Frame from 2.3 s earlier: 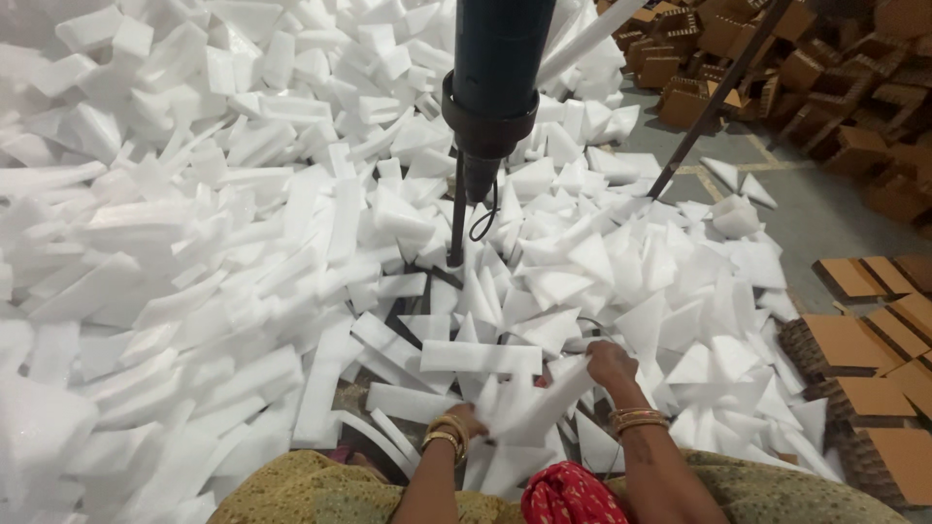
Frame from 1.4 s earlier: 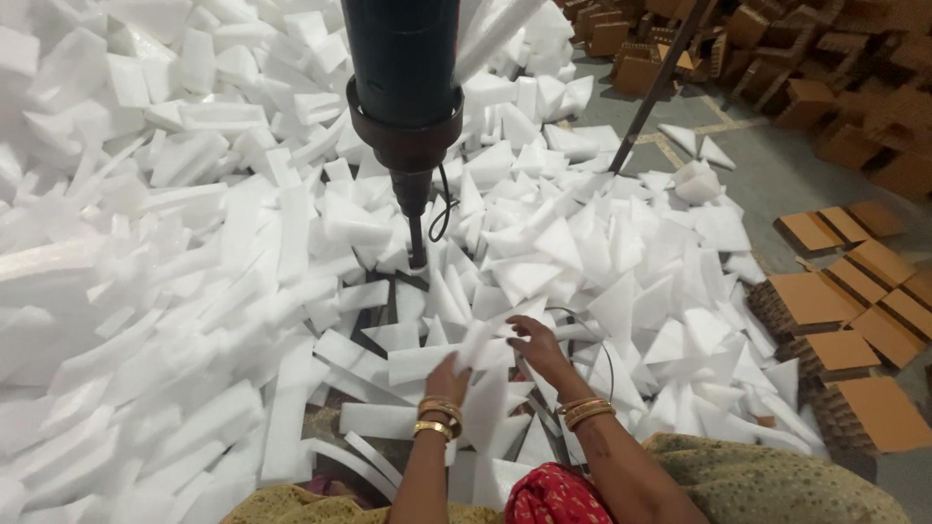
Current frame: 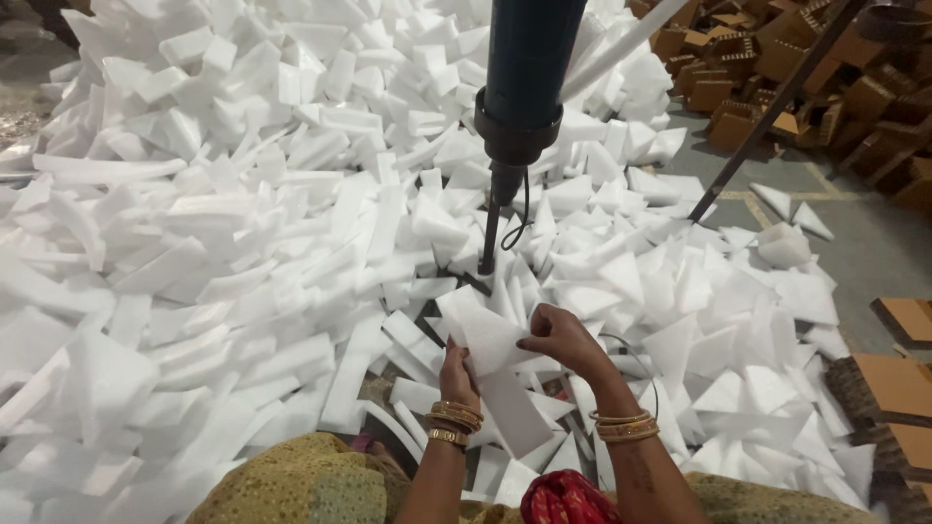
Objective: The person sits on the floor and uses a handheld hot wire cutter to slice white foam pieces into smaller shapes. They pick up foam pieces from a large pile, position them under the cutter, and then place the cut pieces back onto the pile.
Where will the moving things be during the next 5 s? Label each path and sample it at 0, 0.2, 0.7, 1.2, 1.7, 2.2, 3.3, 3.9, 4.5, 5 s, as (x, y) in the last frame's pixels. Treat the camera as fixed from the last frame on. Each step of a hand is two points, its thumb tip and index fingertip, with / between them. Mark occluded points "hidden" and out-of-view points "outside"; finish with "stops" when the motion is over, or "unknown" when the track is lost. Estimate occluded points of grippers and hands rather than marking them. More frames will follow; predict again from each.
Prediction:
long white foam strip: (497, 376) (494, 386) (481, 385) (483, 385) (488, 384) (505, 294) (464, 373) (427, 374) (442, 377) (465, 374)
white foam triangle: (492, 338) (497, 343) (500, 343) (502, 344) (510, 342) (521, 250) (484, 346) (463, 387) (475, 400) (496, 390)
white foam triangle: hidden hidden hidden hidden hidden hidden hidden hidden (532, 372) (526, 335)
left hand: (465, 350)/(461, 323) (469, 353)/(464, 327) (465, 344)/(462, 316) (468, 343)/(463, 315) (468, 337)/(471, 308) (476, 226)/(498, 211) (459, 345)/(448, 324) (419, 348)/(406, 323) (438, 343)/(429, 325) (459, 335)/(453, 313)
right hand: (520, 343)/(538, 333) (511, 351)/(506, 319) (517, 347)/(502, 309) (518, 349)/(503, 312) (526, 345)/(506, 308) (536, 247)/(519, 217) (502, 351)/(491, 320) (484, 412)/(485, 395) (528, 385)/(534, 372) (532, 333)/(531, 313)

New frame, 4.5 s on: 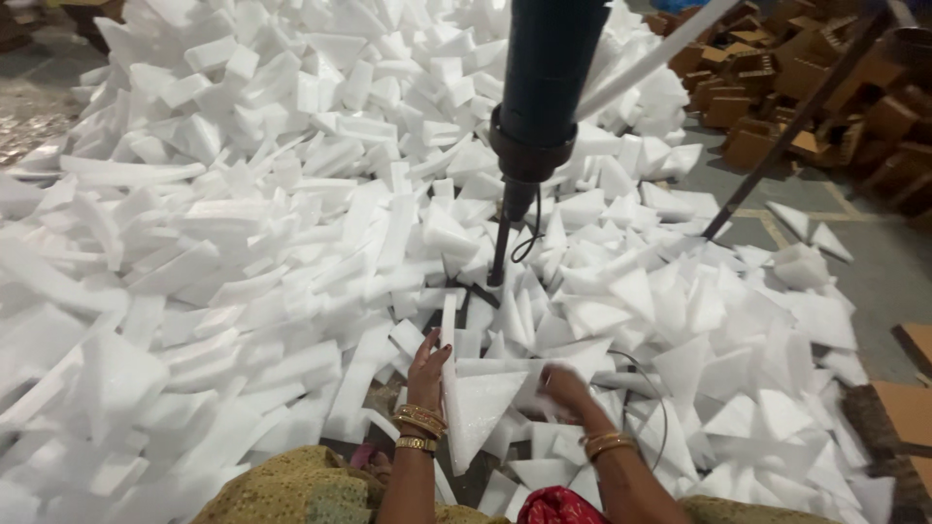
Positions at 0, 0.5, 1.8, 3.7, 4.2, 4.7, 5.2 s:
long white foam strip: (450, 381) (473, 379) (492, 386) hidden hidden hidden hidden
white foam triangle: (482, 406) (503, 397) (523, 412) hidden hidden hidden hidden
white foam triangle: (539, 381) (536, 343) (527, 348) hidden hidden hidden hidden
long white foam strip: (502, 373) (502, 373) (502, 373) (502, 373) (502, 373) (509, 366) (524, 400)
left hand: (447, 347)/(439, 329) (468, 340)/(463, 318) (486, 340)/(485, 314) (125, 332)/(160, 307) (407, 347)/(391, 347) (495, 387)/(479, 349) (514, 412)/(511, 399)
right hand: (535, 393)/(542, 381) (542, 341)/(542, 321) (531, 346)/(521, 313) (556, 387)/(557, 383) (554, 455)/(554, 411) (561, 460)/(556, 418) (546, 429)/(564, 394)

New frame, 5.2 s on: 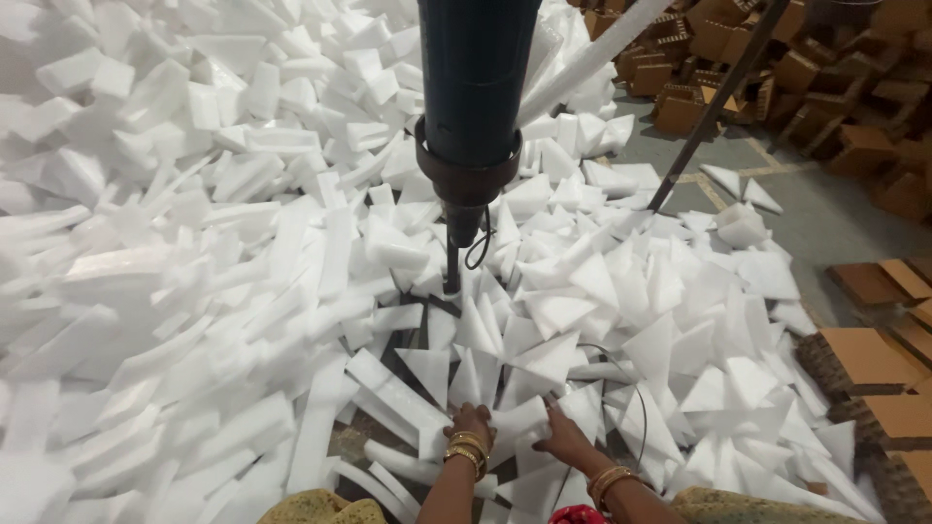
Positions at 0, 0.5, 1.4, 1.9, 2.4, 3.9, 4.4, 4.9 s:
long white foam strip: (502, 424) (512, 396) (406, 441) (407, 436) (438, 434) (447, 445) (455, 442) (485, 339)
white foam triangle: hidden hidden hidden hidden hidden (476, 389) (479, 384) (481, 279)
left hand: (494, 432)/(488, 418) (516, 378)/(509, 371) (383, 402)/(360, 389) (374, 398)/(373, 390) (414, 382)/(407, 377) (439, 388)/(414, 346) (428, 374)/(425, 340) (427, 259)/(453, 248)
right hand: (529, 445)/(543, 402) (534, 367)/(525, 362) (493, 437)/(487, 431) (484, 471)/(482, 432) (482, 472)/(480, 458) (485, 384)/(462, 350) (491, 380)/(462, 339) (493, 268)/(474, 241)

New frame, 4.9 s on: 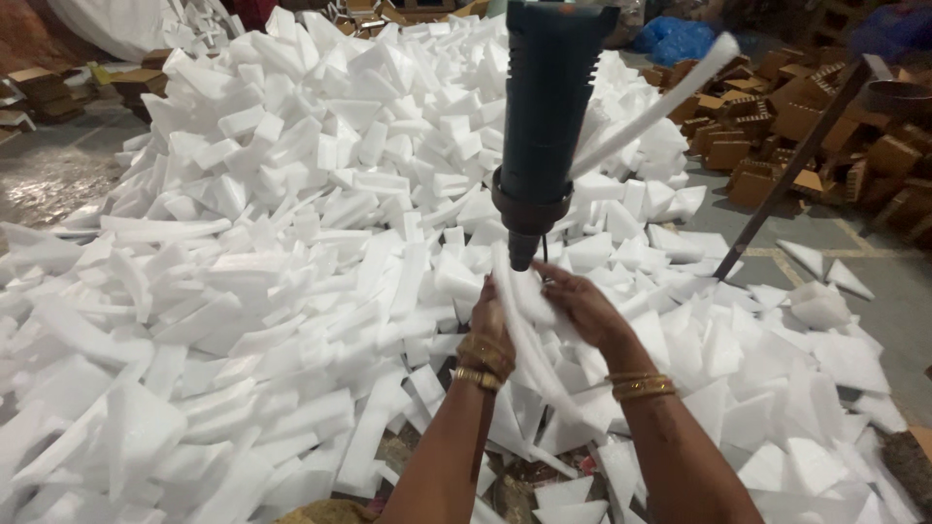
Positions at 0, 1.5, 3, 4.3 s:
long white foam strip: (532, 357) (439, 428) (463, 442) (469, 444)
white foam triangle: (534, 301) (467, 424) (494, 456) (505, 463)
white foam triangle: hidden hidden (516, 350) (499, 396)
left hand: (489, 280)/(512, 274) (412, 382)/(415, 374) (451, 388)/(439, 368) (456, 379)/(450, 354)
right hand: (546, 293)/(532, 268) (488, 431)/(479, 414) (539, 382)/(541, 363) (511, 403)/(498, 357)

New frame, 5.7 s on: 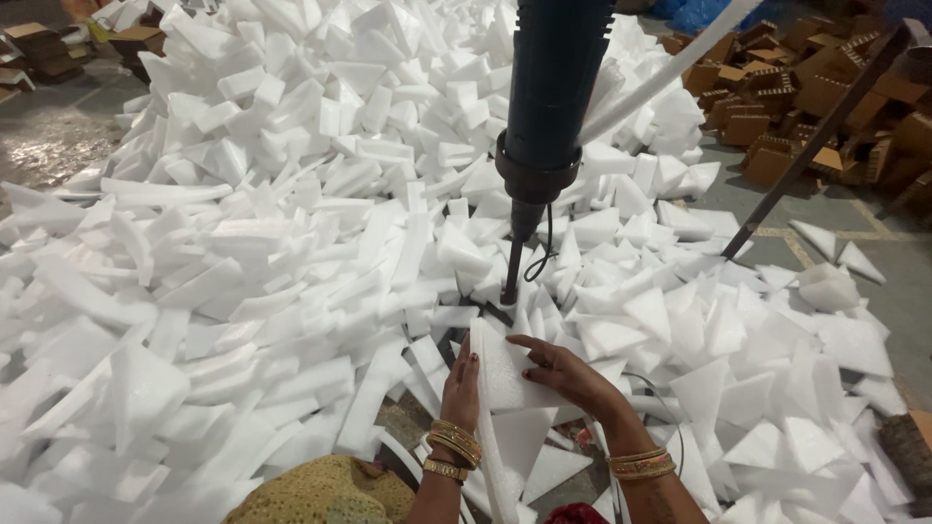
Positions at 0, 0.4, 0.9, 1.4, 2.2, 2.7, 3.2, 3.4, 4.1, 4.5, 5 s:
long white foam strip: (486, 422) (490, 411) (523, 324) (498, 401) (492, 413) hidden hidden hidden hidden hidden hidden
white foam triangle: (521, 440) (527, 433) (558, 345) (536, 419) (525, 433) hidden hidden hidden hidden hidden hidden
white foam triangle: (514, 376) (519, 368) (547, 278) (525, 350) (520, 363) hidden hidden hidden hidden hidden hidden
long white foam strip: hidden hidden hidden hidden hidden (478, 482) (478, 482) (478, 482) (488, 466) (494, 457) (454, 391)
left hand: (473, 355)/(471, 334) (472, 347)/(479, 326) (496, 249)/(516, 235) (477, 332)/(483, 310) (473, 344)/(476, 322) (290, 317)/(273, 277) (375, 336)/(372, 312) (454, 427)/(454, 415) (481, 496)/(481, 483) (478, 451)/(474, 436) (454, 394)/(440, 383)
right hand: (524, 375)/(507, 338) (529, 367)/(514, 330) (554, 268)/(540, 244) (537, 346)/(520, 310) (525, 360)/(508, 326) (569, 378)/(568, 366) (608, 518)/(611, 498) (599, 515)/(605, 497) (576, 501)/(588, 492) (542, 472)/(557, 468) outside

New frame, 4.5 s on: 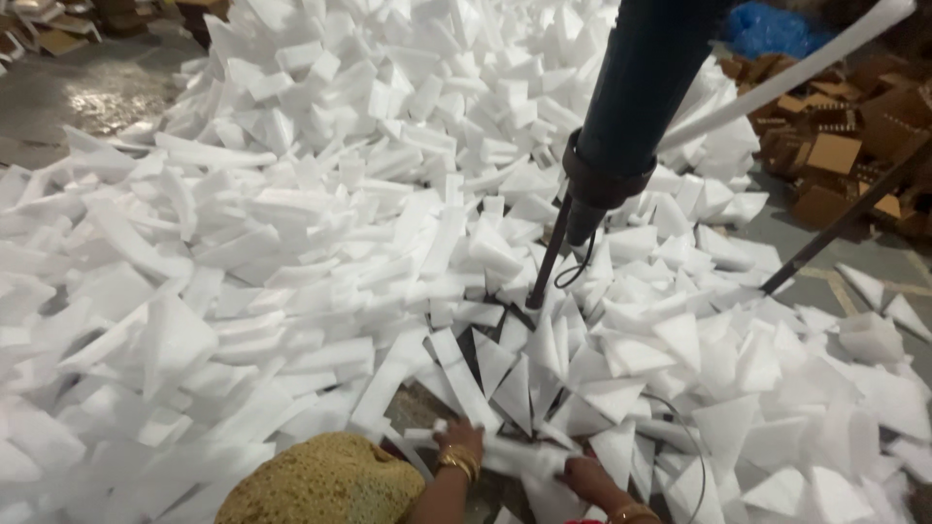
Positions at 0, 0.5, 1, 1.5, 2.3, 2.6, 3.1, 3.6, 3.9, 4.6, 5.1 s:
long white foam strip: (502, 454) (472, 383) (461, 389) (472, 392) (401, 351) (400, 382) (523, 390) (459, 389) (422, 389) (499, 397) (499, 397)
long white foam strip: hidden (502, 459) (501, 447) (524, 439) (532, 387) (544, 395) (569, 361) (485, 374) (474, 389) (484, 413) (500, 410)
white foam triangle: hidden hidden hidden hidden hidden hidden hidden hidden hidden (592, 429) (553, 360)
left hand: (484, 445)/(482, 431) (468, 386)/(454, 373) (457, 380)/(441, 372) (457, 377)/(458, 377) (390, 360)/(388, 363) (395, 389)/(390, 399) (506, 385)/(506, 393) (465, 381)/(467, 385) (418, 389)/(407, 395) (476, 387)/(466, 378) (494, 388)/(479, 344)
right hand: (547, 476)/(562, 474) outside/(465, 522) (506, 501)/(489, 480) (537, 492)/(524, 465) (582, 417)/(590, 403) (597, 406)/(604, 390) (622, 392)/(625, 381) (529, 415)/(527, 409) (526, 432)/(522, 436) (597, 426)/(613, 429) (572, 372)/(567, 340)

